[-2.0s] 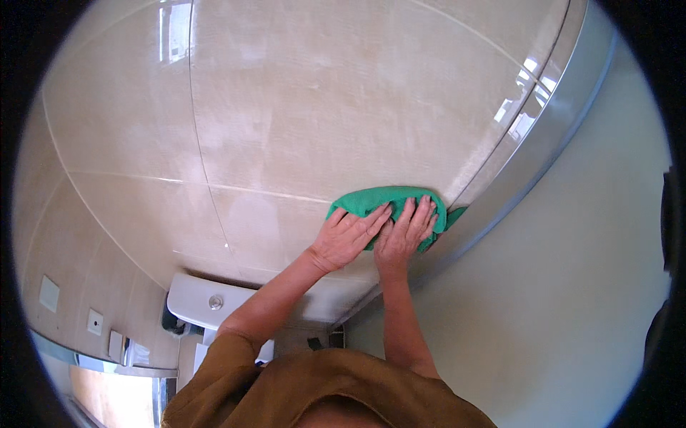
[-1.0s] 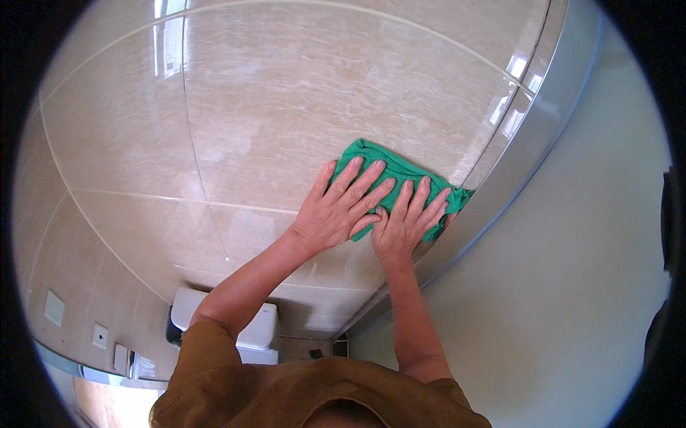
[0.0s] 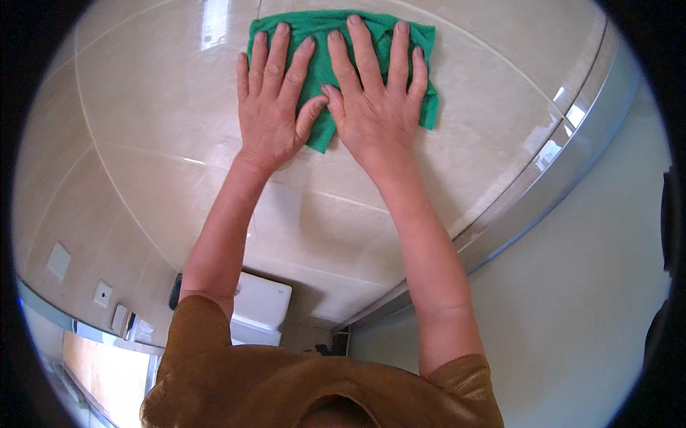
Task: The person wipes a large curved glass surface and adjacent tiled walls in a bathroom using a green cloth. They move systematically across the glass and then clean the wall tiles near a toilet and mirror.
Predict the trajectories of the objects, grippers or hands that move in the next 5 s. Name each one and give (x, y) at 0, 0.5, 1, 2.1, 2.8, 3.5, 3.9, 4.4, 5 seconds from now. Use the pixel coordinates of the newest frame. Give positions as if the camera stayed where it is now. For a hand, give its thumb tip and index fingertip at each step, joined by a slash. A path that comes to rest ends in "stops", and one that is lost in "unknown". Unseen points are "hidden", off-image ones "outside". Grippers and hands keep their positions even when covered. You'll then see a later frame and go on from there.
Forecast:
green cloth: (341, 66) (351, 196) (292, 167) (407, 236) (352, 223) (284, 207) (334, 234) (392, 258) (357, 257)
left hand: (327, 95)/(311, 41) (345, 222)/(336, 186) (289, 192)/(265, 160) (391, 256)/(394, 233) (346, 245)/(336, 219) (297, 233)/(264, 214) (341, 259)/(319, 234) (381, 276)/(380, 255) (348, 278)/(344, 255)
right hand: (329, 91)/(334, 43) (344, 212)/(347, 187) (291, 189)/(277, 155) (397, 246)/(408, 232) (347, 235)/(344, 215) (284, 230)/(267, 210) (337, 251)/(324, 233) (393, 266)/(395, 255) (356, 270)/(352, 254)

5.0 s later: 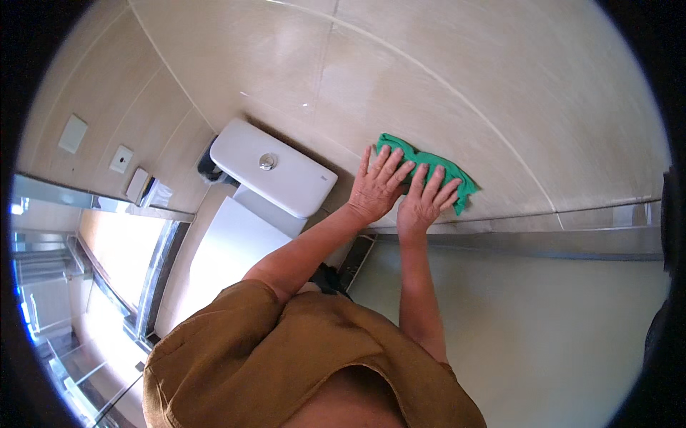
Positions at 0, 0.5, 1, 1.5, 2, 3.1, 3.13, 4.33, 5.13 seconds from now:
green cloth: (424, 169) (352, 130) (346, 131) (396, 175) (437, 215) (345, 156) (342, 154) (427, 216) (414, 228)
left hand: (405, 188)/(413, 160) (342, 159)/(330, 128) (345, 161)/(327, 135) (380, 202)/(378, 176) (412, 246)/(417, 214) (346, 185)/(325, 153) (345, 183)/(323, 151) (412, 244)/(411, 213) (403, 252)/(410, 241)
right hand: (418, 183)/(422, 164) (341, 153)/(330, 127) (339, 156)/(327, 136) (385, 187)/(385, 174) (427, 218)/(433, 213) (335, 171)/(332, 153) (333, 170)/(328, 153) (412, 222)/(415, 213) (399, 231)/(403, 225)

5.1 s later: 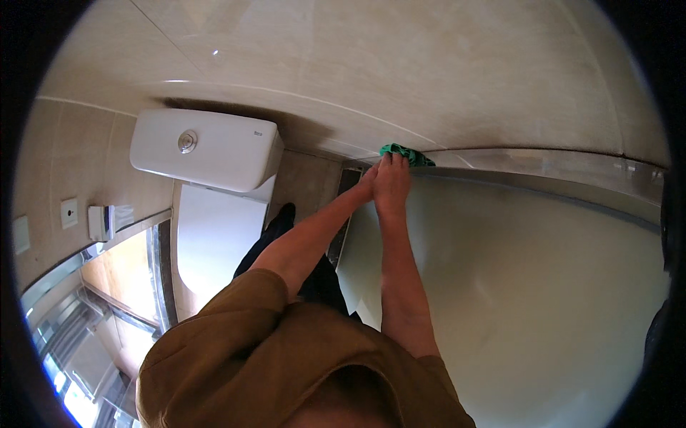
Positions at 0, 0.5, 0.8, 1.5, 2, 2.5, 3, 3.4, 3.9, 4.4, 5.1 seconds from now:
green cloth: (401, 154) (387, 143) (344, 128) (371, 139) (426, 174) (442, 175) (471, 175) (571, 190) hidden hidden hidden
left hand: (394, 183)/(401, 168) (371, 154)/(377, 150) (328, 141)/(335, 137) (347, 152)/(353, 149) (406, 186)/(425, 172) (422, 174)/(435, 166) (441, 152)/(455, 142) (538, 161)/(553, 148) unknown
right hand: (382, 164)/(386, 155) (364, 154)/(369, 139) (320, 140)/(321, 126) (345, 149)/(351, 132) (415, 183)/(442, 183) (433, 173)/(458, 178) (454, 167)/(483, 177) (546, 168)/(584, 190) unknown

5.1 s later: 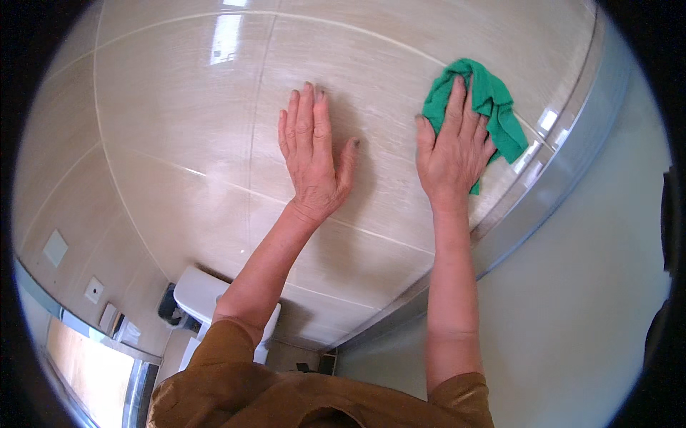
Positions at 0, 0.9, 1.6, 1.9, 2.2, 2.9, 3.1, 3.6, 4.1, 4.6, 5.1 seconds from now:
green cloth: (475, 109) (363, 52) (283, 134) (251, 160) (250, 167) (240, 225) (242, 240) (211, 362) (139, 399) (145, 398) (139, 380)
left hand: (349, 140)/(326, 94) (307, 118)/(266, 51) (260, 198)/(240, 149) (249, 223)/(227, 177) (254, 245)/(228, 201) (193, 363)/(172, 336) (180, 378)/(166, 358) (178, 382)/(169, 367) (130, 390)/(122, 376) (135, 388)/(126, 371) (131, 372)/(124, 355)
right hand: (412, 116)/(458, 79) (287, 73)/(291, 46) (246, 168)/(245, 142) (234, 194)/(230, 172) (237, 198)/(233, 179) (234, 234)/(240, 227) (235, 249)/(235, 238) (211, 345)/(202, 341) (146, 385)/(134, 380) (154, 384)/(140, 375) (146, 367)/(134, 358)

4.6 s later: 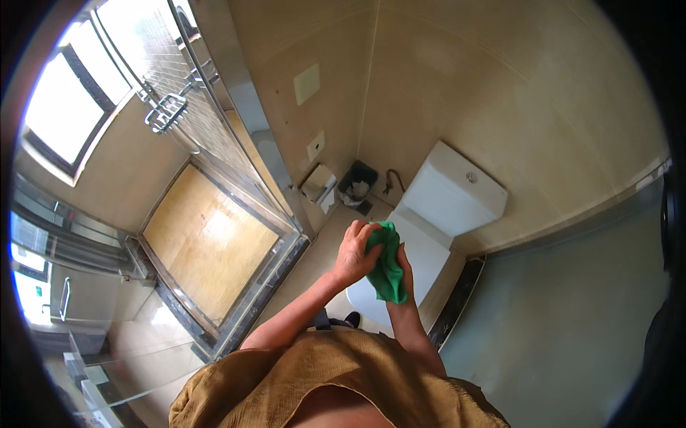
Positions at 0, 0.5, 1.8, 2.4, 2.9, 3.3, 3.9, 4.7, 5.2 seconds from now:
green cloth: (386, 260) (379, 240) (363, 83) (375, 69) (357, 87) (359, 105) (305, 92) (272, 90) (270, 92)
left hand: (377, 248)/(378, 226) (369, 231)/(371, 211) (373, 98)/(363, 74) (372, 103)/(365, 79) (345, 119)/(342, 100) (360, 142)/(351, 121) (298, 129)/(289, 119) (268, 138)/(256, 120) (277, 144)/(258, 123)
right hand: (404, 243)/(382, 234) (395, 225)/(375, 216) (387, 83)/(364, 82) (401, 74)/(379, 61) (362, 99)/(355, 94) (376, 111)/(360, 93) (300, 107)/(294, 80) (252, 114)/(245, 95) (251, 115)/(246, 98)

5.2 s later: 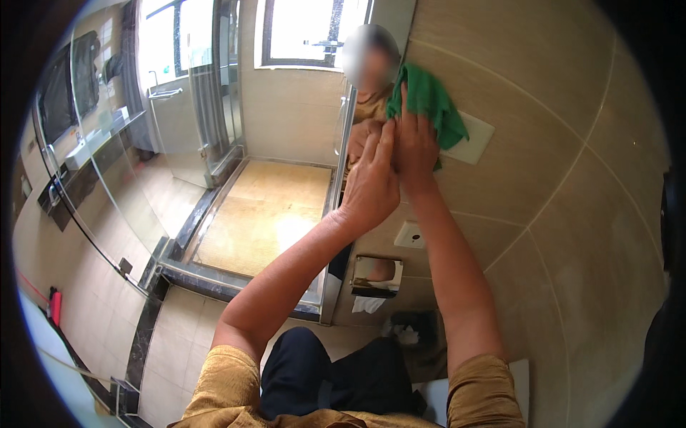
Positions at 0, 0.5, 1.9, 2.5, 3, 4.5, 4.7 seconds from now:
green cloth: (427, 109) (392, 102) (533, 123) (516, 117) (543, 124) (535, 137) (513, 145)
left hand: (384, 167)/(387, 122) (368, 169)/(357, 118) (497, 146)/(521, 124) (471, 155)/(494, 125) (498, 168)/(528, 140) (481, 198)/(511, 157) (464, 207)/(490, 165)
right hand: (390, 116)/(400, 93) (364, 118)/(365, 93) (515, 109)/(537, 90) (488, 108)/(517, 86) (520, 120)/(540, 98) (510, 140)/(529, 117) (486, 149)/(501, 123)

